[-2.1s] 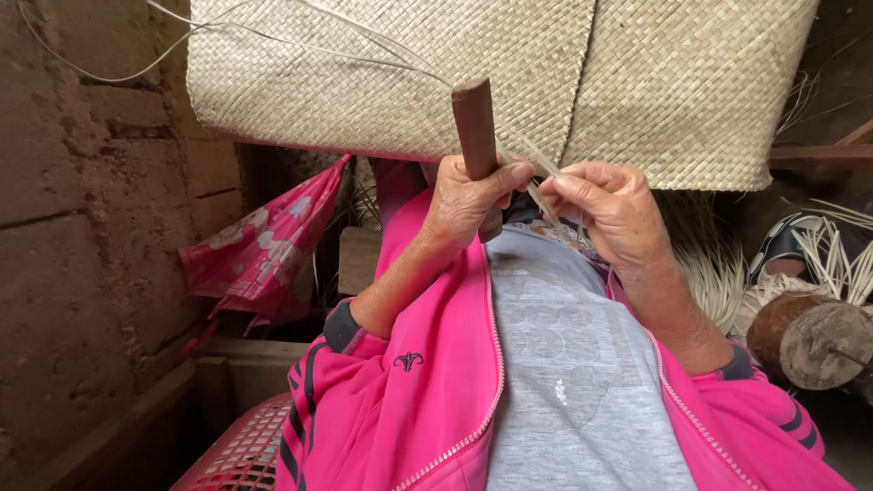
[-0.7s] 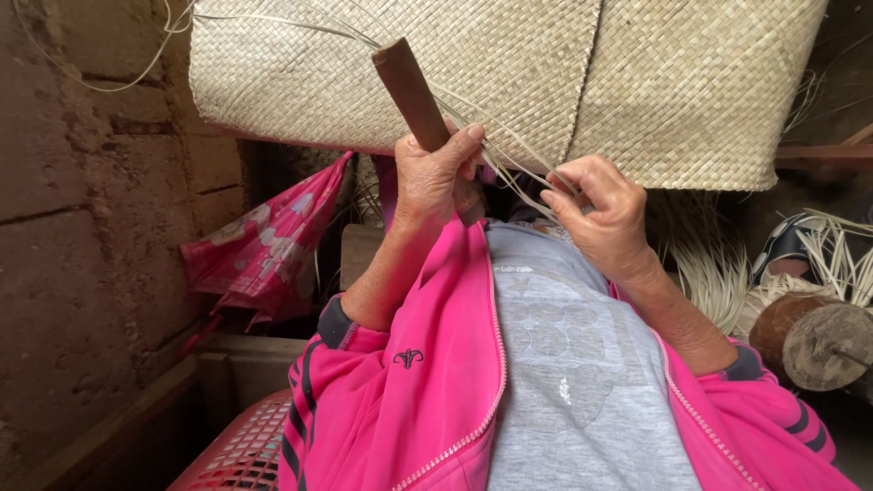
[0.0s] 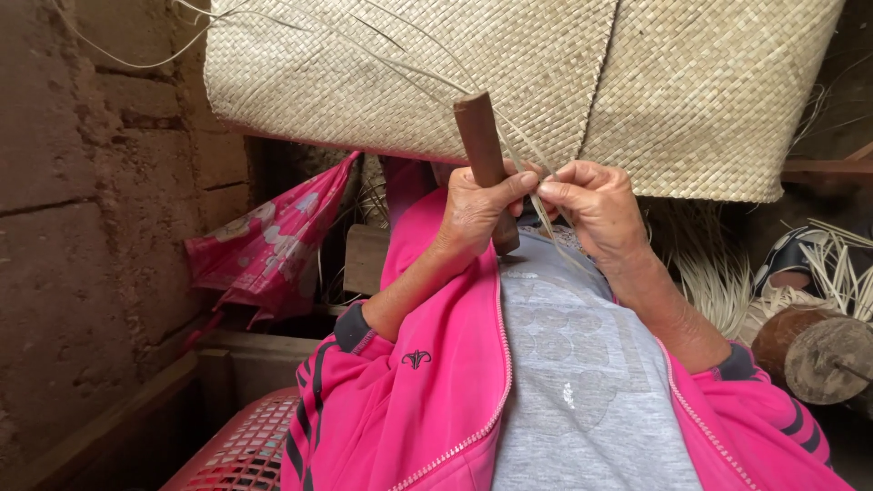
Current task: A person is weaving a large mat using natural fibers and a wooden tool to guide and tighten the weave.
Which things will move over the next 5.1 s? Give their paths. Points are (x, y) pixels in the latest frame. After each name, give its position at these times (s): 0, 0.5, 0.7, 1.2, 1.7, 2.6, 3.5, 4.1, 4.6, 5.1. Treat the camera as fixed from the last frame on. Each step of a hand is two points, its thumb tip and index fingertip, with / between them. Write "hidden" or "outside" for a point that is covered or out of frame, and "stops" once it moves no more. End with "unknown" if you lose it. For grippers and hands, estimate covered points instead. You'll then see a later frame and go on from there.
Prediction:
flat wooden stick: (487, 166) (489, 173) (489, 179) (490, 180) (497, 195) (448, 170) (449, 164) (459, 160) (448, 152) (584, 136)
bunch of thin pale fiber strips: (525, 164) (515, 175) (527, 176) (523, 169) (512, 141) (496, 168) (494, 166) (504, 166) (505, 148) (475, 126)
left hand: (543, 172)/(533, 176) (532, 195)/(521, 194) (531, 202)/(522, 200) (528, 194)/(518, 204) (532, 215)/(516, 221) (501, 176)/(494, 170) (496, 164)/(492, 152) (504, 158)/(496, 169) (483, 149)/(482, 141) (577, 160)/(556, 155)
right hand: (541, 185)/(545, 186) (518, 146)/(532, 150) (545, 115)/(556, 124) (519, 171)/(526, 163) (492, 79)/(494, 82) (524, 141)/(514, 145) (515, 184)/(519, 185) (520, 179)/(516, 186) (529, 169)/(526, 185) (555, 178)/(556, 199)

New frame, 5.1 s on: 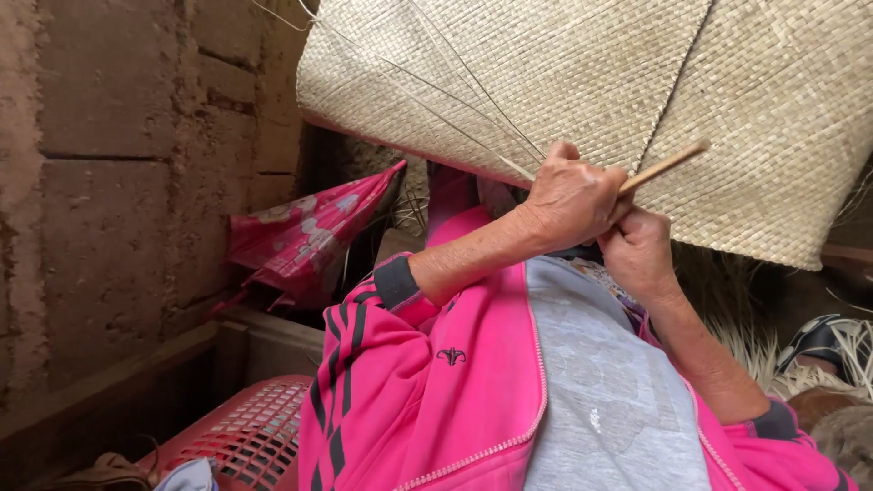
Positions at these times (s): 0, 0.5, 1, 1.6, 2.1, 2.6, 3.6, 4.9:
flat wooden stick: (636, 181) (596, 89) outside (614, 229) (578, 22) outside (564, 44) outside
bunch of thin pale fiber strips: (532, 157) (593, 182) (619, 122) (594, 133) (622, 136) (578, 140) (614, 192) (594, 160)
left hand: (626, 202)/(606, 194) (586, 92)/(567, 118) outside (665, 228)/(673, 191) (612, 19)/(587, 35) outside/(489, 8) (554, 46)/(532, 80) outside/(522, 2)
right hand: (599, 217)/(597, 237) (643, 266)/(632, 277) (708, 247)/(688, 258) (663, 205)/(654, 224) (650, 233)/(643, 244) (645, 250)/(634, 264) (724, 326)/(708, 316) (668, 271)/(658, 273)

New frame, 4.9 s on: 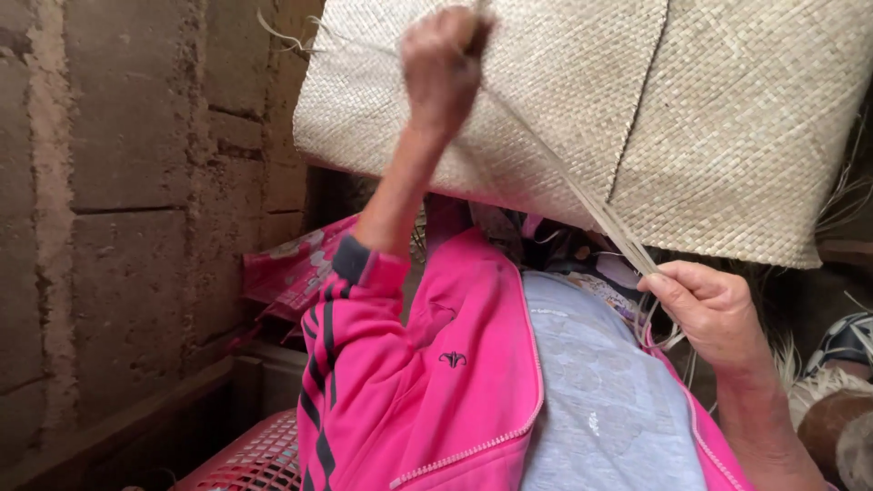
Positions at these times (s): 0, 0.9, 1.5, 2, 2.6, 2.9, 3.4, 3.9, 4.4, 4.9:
flat wooden stick: (477, 30) (550, 79) (607, 153) (600, 143) (593, 115) (509, 54) (607, 267) (594, 261) (617, 159) (447, 26)
bunch of thin pale fiber strips: (566, 177) (609, 215) (586, 206) (570, 205) (588, 222) (580, 190) (556, 178) (581, 170) (627, 214) (571, 179)
left hand: (497, 29)/(484, 44) (540, 88)/(528, 118) (597, 187)/(576, 182) (591, 178)/(578, 177) (581, 122)/(561, 139) (507, 41)/(495, 80) (625, 254)/(638, 230) (620, 256)/(637, 225) (629, 157)/(623, 165) (458, 1)/(450, 31)
right hand: (653, 277)/(644, 280) (720, 337)/(708, 326) (574, 217)/(579, 217) (569, 217)/(571, 231) (611, 255)/(608, 264) (660, 299)/(650, 302) (640, 239)/(645, 249) (642, 226)/(640, 236) (636, 236)/(623, 246) (651, 293)/(644, 297)

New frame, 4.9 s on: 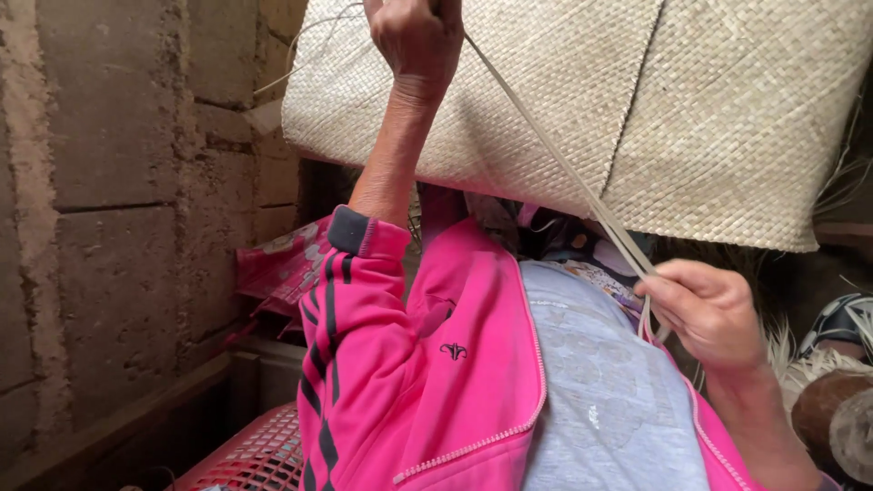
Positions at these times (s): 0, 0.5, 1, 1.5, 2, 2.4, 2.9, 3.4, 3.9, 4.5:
flat wooden stick: (436, 7) (654, 208) (511, 34) (606, 235) (504, 48) (467, 27) (652, 199) (534, 79) (622, 165) (590, 110)
bunch of thin pale fiber strips: (566, 166) (551, 180) (570, 188) (566, 157) (579, 186) (568, 191) (545, 182) (605, 224) (518, 162) (574, 209)
left hand: outside/(440, 12) (642, 220)/(609, 223) (512, 31)/(492, 67) (617, 236)/(638, 211) (521, 40)/(513, 52) (480, 26)/(474, 41) (630, 213)/(611, 216) (534, 92)/(514, 122) (607, 189)/(586, 189) (583, 121)/(558, 141)
right hand: (646, 281)/(639, 285) (602, 242)/(614, 260) (654, 290)/(644, 289) (634, 229)/(624, 229) (621, 260)/(615, 268) (611, 250)/(607, 256) (601, 251)/(615, 269) (688, 280)/(682, 278) (574, 218)/(571, 238) (591, 234)/(585, 245)

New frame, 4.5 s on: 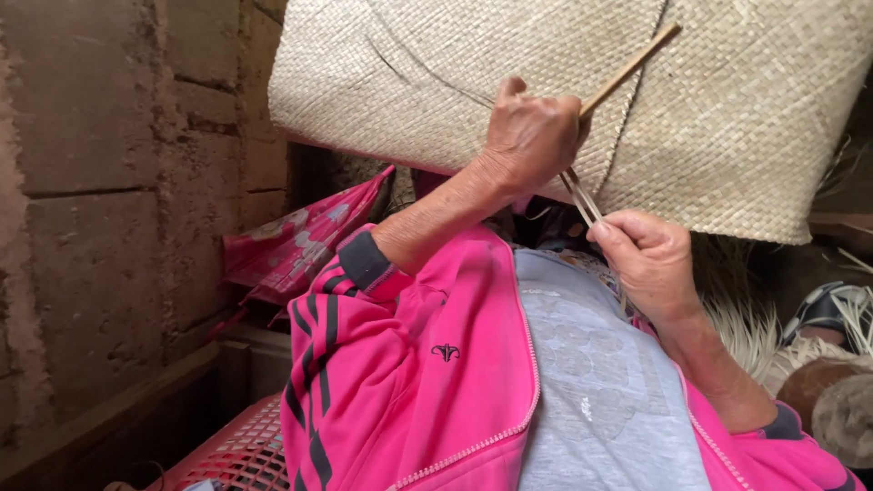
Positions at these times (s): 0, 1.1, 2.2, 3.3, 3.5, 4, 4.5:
flat wooden stick: (600, 95) (599, 231) (655, 219) (641, 214) (578, 106) outside (527, 174)
bunch of thin pale fiber strips: (581, 199) (535, 155) (541, 181) (533, 176) (594, 219) (654, 233) (578, 206)
left hand: (593, 107)/(566, 127) (610, 214)/(618, 193) (650, 242)/(614, 234) (636, 231)/(608, 223) (537, 137)/(545, 144) outside/(330, 8) (568, 187)/(566, 196)
right hand: (598, 225)/(592, 237) (624, 227)/(619, 236) (618, 249)/(615, 262) (610, 242)/(613, 259) (627, 258)/(623, 264) (672, 252)/(666, 257) (595, 220)/(590, 220)

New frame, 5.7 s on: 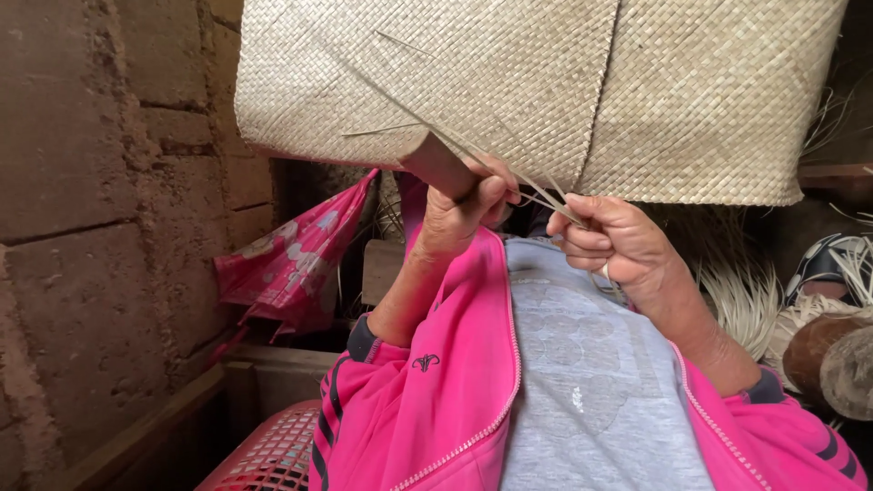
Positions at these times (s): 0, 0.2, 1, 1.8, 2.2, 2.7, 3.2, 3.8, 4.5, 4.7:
flat wooden stick: (453, 175) (435, 171) (442, 172) (302, 97) (489, 172) (500, 190) (506, 186) (536, 213) (542, 157) (547, 176)
bunch of thin pale fiber strips: (546, 198) (544, 186) (539, 199) (582, 170) (562, 159) (621, 132) (586, 150) (615, 120) (606, 132) (616, 127)
left hand: (496, 178)/(509, 178) (479, 170)/(490, 170) (492, 176)/(494, 173) (357, 82)/(348, 74) (536, 178)/(527, 169) (539, 206)/(537, 206) (544, 200)/(541, 203) (557, 215)/(548, 223) (571, 166)/(564, 170) (570, 181)/(555, 188)
right hand: (570, 204)/(550, 222) (555, 203)/(546, 209) (550, 165)/(549, 168) (567, 203)/(564, 199) (533, 185)/(538, 178) (583, 141)/(583, 135) (549, 180)/(554, 174) (580, 142)/(585, 146) (567, 151)/(573, 150) (574, 144)/(576, 143)

